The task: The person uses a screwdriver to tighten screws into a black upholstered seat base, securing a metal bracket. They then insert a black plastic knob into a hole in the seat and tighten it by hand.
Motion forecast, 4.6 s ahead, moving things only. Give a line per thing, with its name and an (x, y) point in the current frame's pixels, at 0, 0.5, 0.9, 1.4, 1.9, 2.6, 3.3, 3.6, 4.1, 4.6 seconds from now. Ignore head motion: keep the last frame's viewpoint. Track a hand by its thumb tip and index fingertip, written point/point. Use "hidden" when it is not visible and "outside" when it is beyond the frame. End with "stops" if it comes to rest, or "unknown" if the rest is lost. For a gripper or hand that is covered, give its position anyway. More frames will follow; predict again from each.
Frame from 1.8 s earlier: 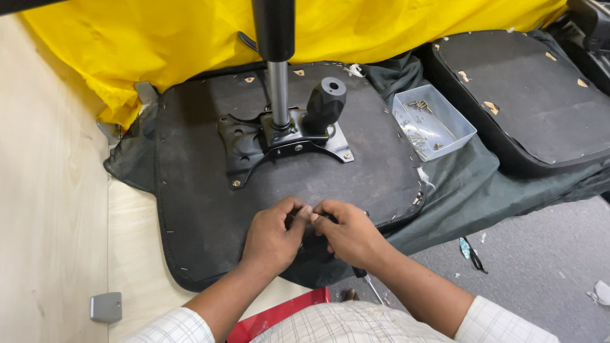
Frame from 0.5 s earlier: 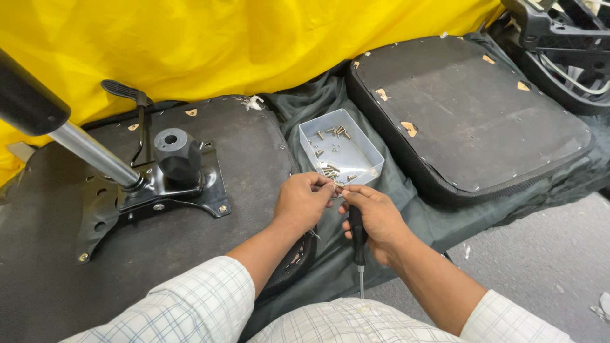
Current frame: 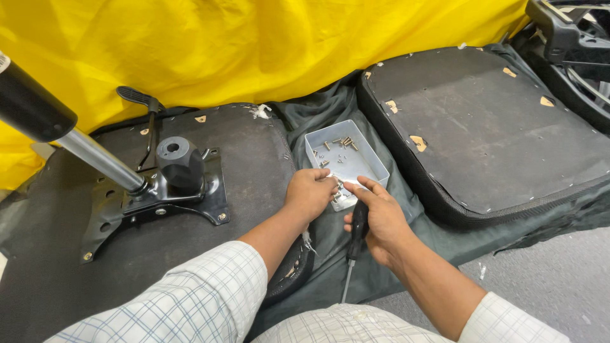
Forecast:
black-handled screwdriver: (356, 243) (370, 227) (366, 218) (369, 191) (371, 176) (369, 164) (340, 143) (315, 141) (299, 145) (288, 139)
left hand: (336, 176)/(330, 169) (327, 188)/(328, 186) (325, 195)/(329, 191) (320, 207)/(325, 205) (313, 198)/(313, 185) (294, 194)/(281, 175) (276, 188)/(277, 185) (271, 185)/(272, 175) (279, 183)/(276, 179) (280, 180)/(274, 179)
right hand: (357, 187)/(357, 178) (349, 174)/(347, 176) (341, 161)/(344, 176) (367, 159)/(373, 136) (369, 152)/(384, 132) (358, 148)/(369, 133) (340, 136)/(355, 102) (318, 133)/(330, 103) (298, 136)/(309, 107) (287, 129)/(286, 98)

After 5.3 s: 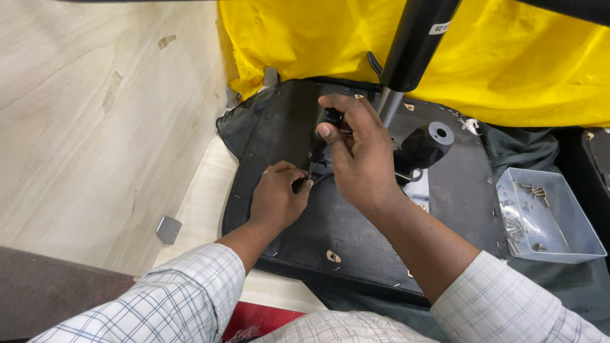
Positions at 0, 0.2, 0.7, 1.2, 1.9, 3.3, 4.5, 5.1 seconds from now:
right hand: (320, 125)/(321, 101) (317, 122)/(321, 101) (317, 117)/(329, 102) (321, 121)/(322, 100) (307, 120)/(316, 109) (311, 115)/(335, 93) (313, 117)/(322, 94) (309, 125)/(314, 107)

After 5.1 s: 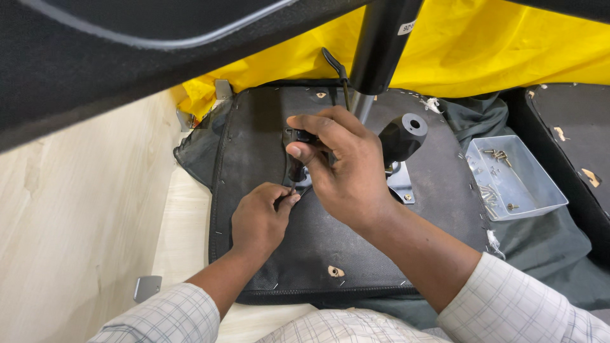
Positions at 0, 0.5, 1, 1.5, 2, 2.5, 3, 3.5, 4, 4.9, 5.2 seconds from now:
black-handled screwdriver: (295, 164) (294, 151) (300, 163) (294, 156) (295, 167) (297, 151) (298, 160) (306, 151) (302, 153) (298, 159) (298, 161)
left hand: (297, 196)/(290, 198) (298, 195)/(293, 197) (300, 195)/(294, 195) (299, 194)/(293, 197) (300, 195)/(290, 197) (300, 197)/(290, 200) (303, 194)/(292, 198) (303, 196)/(291, 202) (303, 195)/(291, 200) (303, 208)/(298, 194) (296, 203)/(290, 197)
right hand: (292, 146)/(293, 125) (270, 159)/(289, 126) (290, 147)/(295, 122) (285, 157)/(284, 133) (300, 159)/(284, 140) (276, 152)/(280, 124) (288, 143)/(289, 120) (287, 138)/(307, 125) (285, 142)/(292, 130) (291, 118)/(284, 128) (294, 111)/(296, 117)

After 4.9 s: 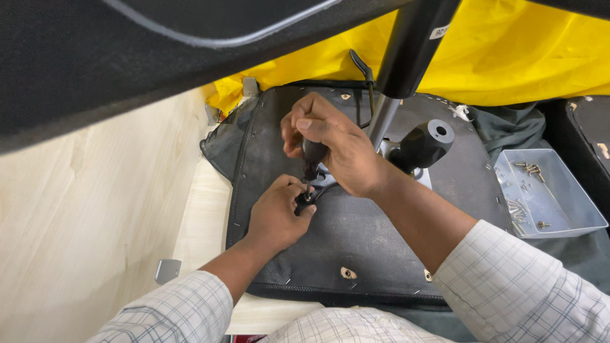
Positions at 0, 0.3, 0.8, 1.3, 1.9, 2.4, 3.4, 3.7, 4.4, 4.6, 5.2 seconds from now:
black-handled screwdriver: (312, 160) (311, 162) (314, 163) (324, 162) (318, 165) (312, 160) (314, 150) (308, 160) (319, 159) (320, 160) (319, 168)
left hand: (314, 209)/(309, 194) (307, 204)/(302, 197) (306, 203)/(302, 197) (307, 209)/(303, 193) (308, 205)/(304, 194) (306, 196)/(306, 196) (317, 169)/(319, 161) (312, 177)/(316, 161) (324, 180)/(331, 173) (326, 182)/(334, 173) (324, 190)/(330, 174)
right hand: (308, 119)/(300, 128) (311, 113)/(312, 118) (318, 119)/(311, 129) (323, 118)/(317, 147) (306, 147)/(305, 156) (296, 127)/(304, 127) (301, 138)/(305, 134) (296, 156)/(291, 146) (316, 127)/(301, 124) (320, 126)/(308, 114) (331, 134)/(310, 160)

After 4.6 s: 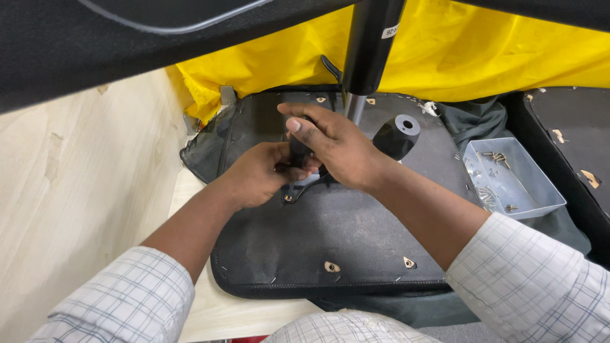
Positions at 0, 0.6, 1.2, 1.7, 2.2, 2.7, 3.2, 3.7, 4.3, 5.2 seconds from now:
black-handled screwdriver: (297, 154) (297, 162) (291, 157) (290, 157) (296, 161) (286, 163) (288, 160) (288, 159) (286, 160) hidden
left hand: (306, 175)/(314, 167) (305, 183)/(310, 168) (298, 177)/(300, 172) (295, 179)/(294, 173) (292, 181)/(289, 184) (290, 187)/(294, 181) (291, 179)/(295, 172) (290, 180)/(293, 160) (295, 177)/(292, 159) (297, 180)/(299, 164)
right hand: (292, 120)/(283, 112) (302, 127)/(287, 154) (294, 127)/(283, 132) (296, 126)/(276, 137) (293, 130)/(291, 138) (288, 140)/(273, 145) (289, 136)/(275, 145) (296, 135)/(275, 148) (288, 132)/(294, 136) (294, 172)/(308, 156)

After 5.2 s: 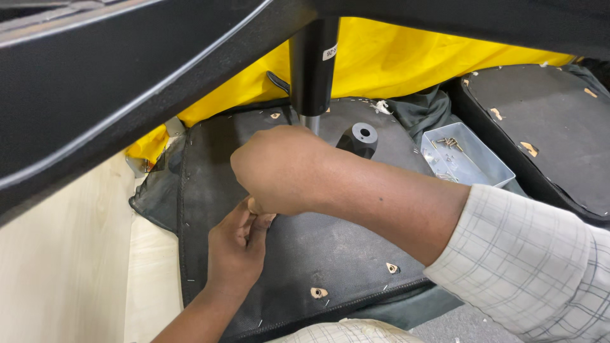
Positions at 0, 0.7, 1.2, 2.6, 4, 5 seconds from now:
left hand: (270, 213)/(269, 196) (268, 228)/(263, 230) (270, 226)/(263, 226) (267, 225)/(263, 223) (268, 228)/(259, 233) (269, 224)/(263, 228)
right hand: (263, 210)/(275, 190) (222, 218)/(244, 204) (251, 192)/(286, 176) (256, 202)/(272, 190) (247, 229)/(241, 211) (222, 199)/(252, 164)

